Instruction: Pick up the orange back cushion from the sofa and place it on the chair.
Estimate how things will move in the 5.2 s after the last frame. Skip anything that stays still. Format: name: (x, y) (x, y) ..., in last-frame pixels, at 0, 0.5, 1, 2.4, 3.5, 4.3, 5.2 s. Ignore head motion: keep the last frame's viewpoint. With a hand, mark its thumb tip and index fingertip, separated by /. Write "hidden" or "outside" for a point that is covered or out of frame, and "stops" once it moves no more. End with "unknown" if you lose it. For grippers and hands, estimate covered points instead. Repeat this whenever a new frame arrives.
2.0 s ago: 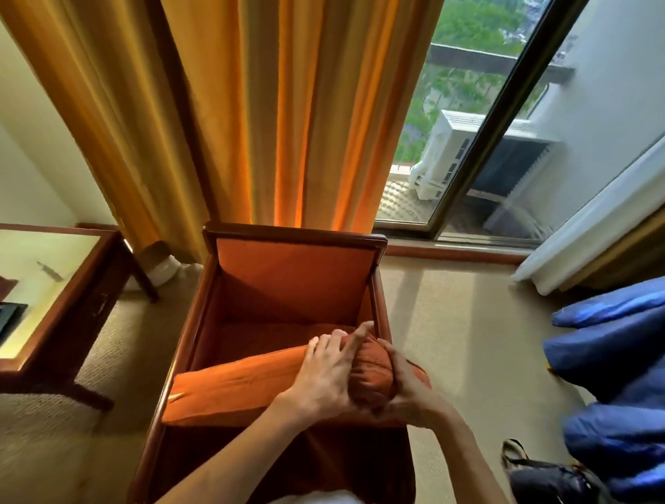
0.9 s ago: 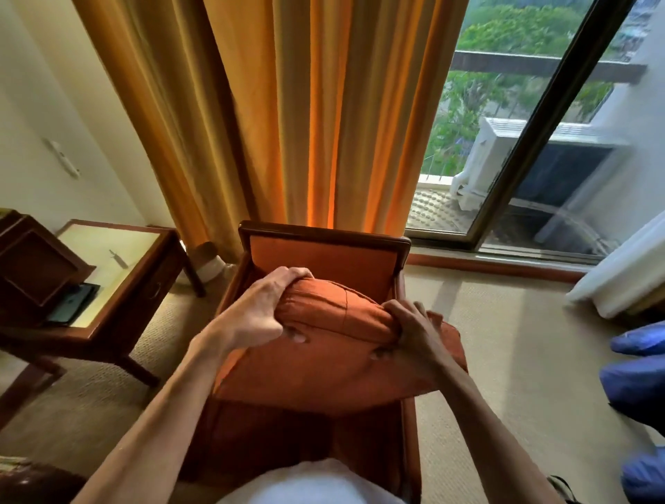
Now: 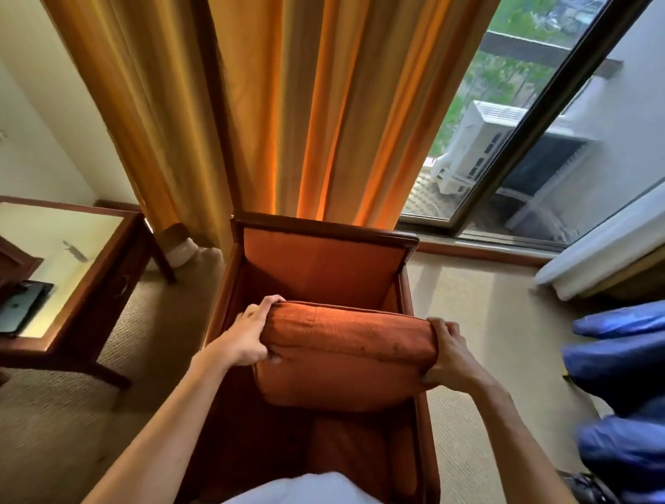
orange back cushion: (343, 355) (361, 363) (362, 372) (304, 351) (332, 355) (323, 353) (334, 286)
left hand: (277, 363)/(287, 303) (441, 388)/(445, 327) (423, 381)/(442, 315) (238, 359)/(220, 283) (220, 359)/(217, 310) (281, 369)/(276, 311) (292, 301)/(285, 264)
right hand: (426, 383)/(423, 324) (432, 386)/(444, 335) (427, 386)/(433, 335) (385, 371)/(383, 331) (359, 378)/(369, 332) (380, 380)/(384, 331) (367, 304)/(375, 272)

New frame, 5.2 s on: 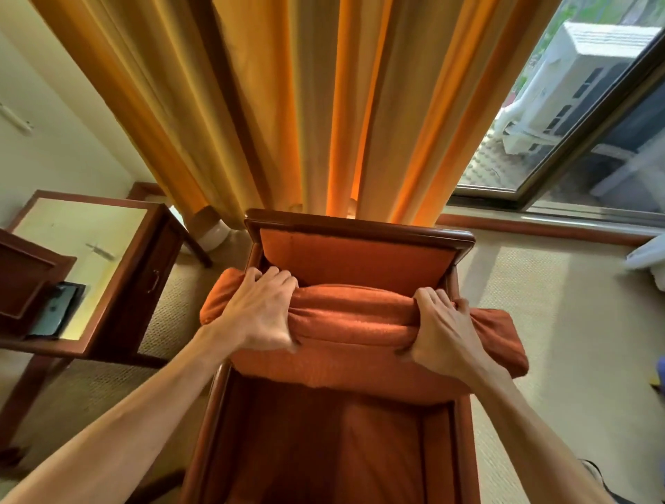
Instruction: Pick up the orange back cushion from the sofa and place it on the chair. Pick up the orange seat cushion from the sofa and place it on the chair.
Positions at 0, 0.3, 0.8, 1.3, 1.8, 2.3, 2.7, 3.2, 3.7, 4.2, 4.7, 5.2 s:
orange back cushion: (355, 338) (353, 277) (352, 271) (352, 269) (357, 296) (357, 296) hidden hidden hidden hidden hidden hidden
left hand: (302, 353)/(296, 298) (310, 297)/(302, 246) (321, 278)/(310, 235) (295, 274)/(303, 226) (331, 262)/(295, 223) outside unknown
right hand: (400, 358)/(413, 310) (388, 298)/(401, 249) (383, 282)/(395, 242) (391, 279)/(406, 238) (369, 262)/(409, 230) outside/(95, 374) unknown

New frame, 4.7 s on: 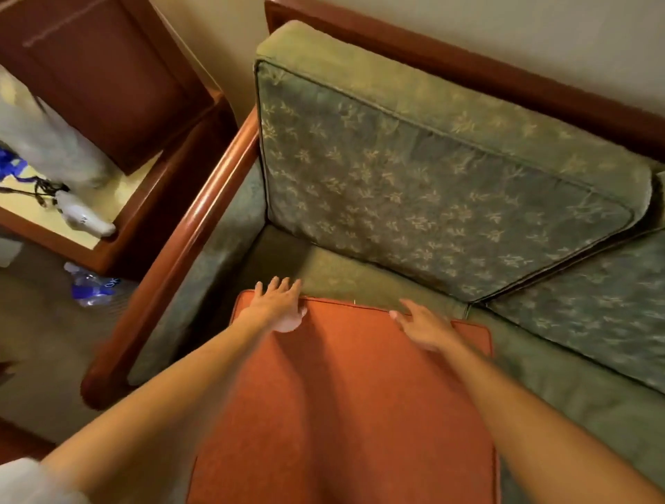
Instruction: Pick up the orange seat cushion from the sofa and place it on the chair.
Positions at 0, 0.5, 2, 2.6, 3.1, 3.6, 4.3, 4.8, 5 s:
orange cushion with white zipper: (351, 405) (403, 397) (421, 482) hidden outside outside (490, 477) (493, 458) (483, 463)
left hand: (305, 305)/(300, 281) (342, 270)/(326, 280) outside unknown
right hand: (392, 311)/(402, 301) (496, 315)/(499, 337) outside unknown

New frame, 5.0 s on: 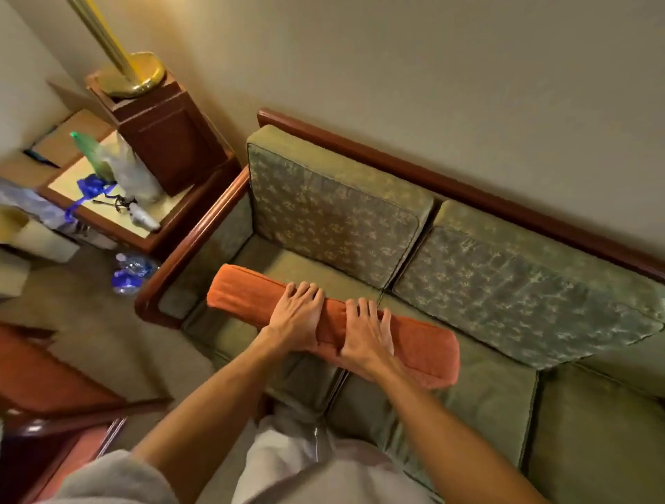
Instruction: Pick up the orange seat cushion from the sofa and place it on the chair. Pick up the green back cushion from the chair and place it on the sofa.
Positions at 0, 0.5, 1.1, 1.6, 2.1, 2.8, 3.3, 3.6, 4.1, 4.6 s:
orange cushion with white zipper: (332, 327) (246, 375) outside outside outside outside outside outside stops
green patterned back cushion: hidden (82, 442) (82, 442) (82, 442) (82, 442) (82, 442) (82, 442) (82, 442) (85, 439) (20, 465)
left hand: (332, 352)/(321, 298) (202, 443)/(182, 403) outside outside outside outside outside outside outside outside
right hand: (325, 351)/(348, 305) (233, 415)/(215, 370) outside outside outside outside outside outside outside outside

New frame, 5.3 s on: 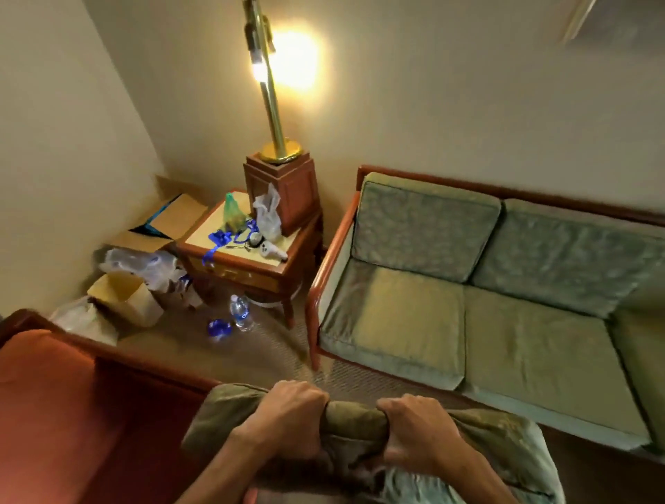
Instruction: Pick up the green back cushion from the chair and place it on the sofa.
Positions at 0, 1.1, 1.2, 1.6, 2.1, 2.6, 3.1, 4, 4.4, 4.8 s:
green patterned back cushion: (369, 447) (451, 323) (455, 322) (444, 321) (461, 309) (485, 301) (467, 298) (509, 329) (498, 334) (479, 335)
left hand: (333, 454)/(316, 418) (473, 289)/(474, 249) (481, 278)/(480, 240) (491, 275)/(485, 228) (601, 276)/(594, 221) (510, 241)/(491, 222) (592, 261)/(598, 213) (494, 269)/(460, 243) (485, 268)/(473, 227) (533, 301)/(511, 267)
right hand: (361, 468)/(387, 425) (536, 304)/(539, 269) (539, 297)/(540, 261) (578, 305)/(585, 272) (621, 260)/(611, 246) (585, 253)/(587, 211) (597, 261)/(597, 224) (550, 282)/(542, 248) (575, 293)/(569, 256) (585, 300)/(575, 268)

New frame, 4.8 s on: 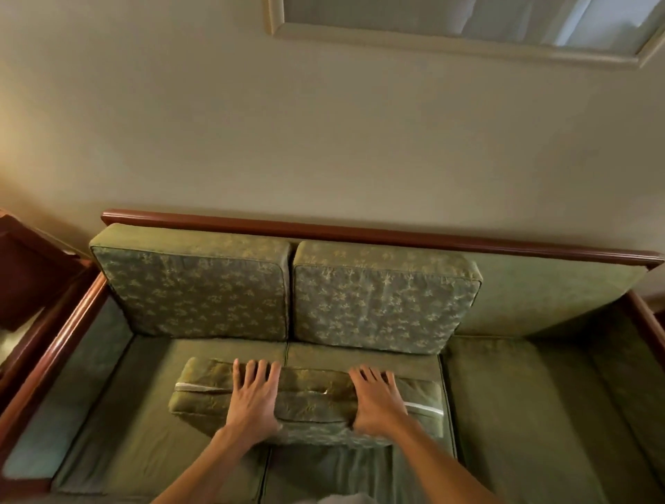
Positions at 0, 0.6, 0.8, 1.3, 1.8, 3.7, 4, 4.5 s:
green patterned back cushion: (310, 403) (443, 427) (470, 437) (483, 437) (640, 421) (622, 379) (623, 363) (588, 290)
left hand: (282, 443)/(273, 376) (419, 442)/(398, 377) (450, 448)/(437, 384) (447, 437)/(441, 378) outside (543, 386)/(511, 331) (579, 382)/(561, 323) (541, 297)/(533, 257)
right hand: (350, 426)/(350, 366) (487, 447)/(473, 383) (525, 467)/(516, 408) (600, 495)/(576, 414) outside (655, 398)/(626, 336) outside/(636, 334) (633, 297)/(613, 262)

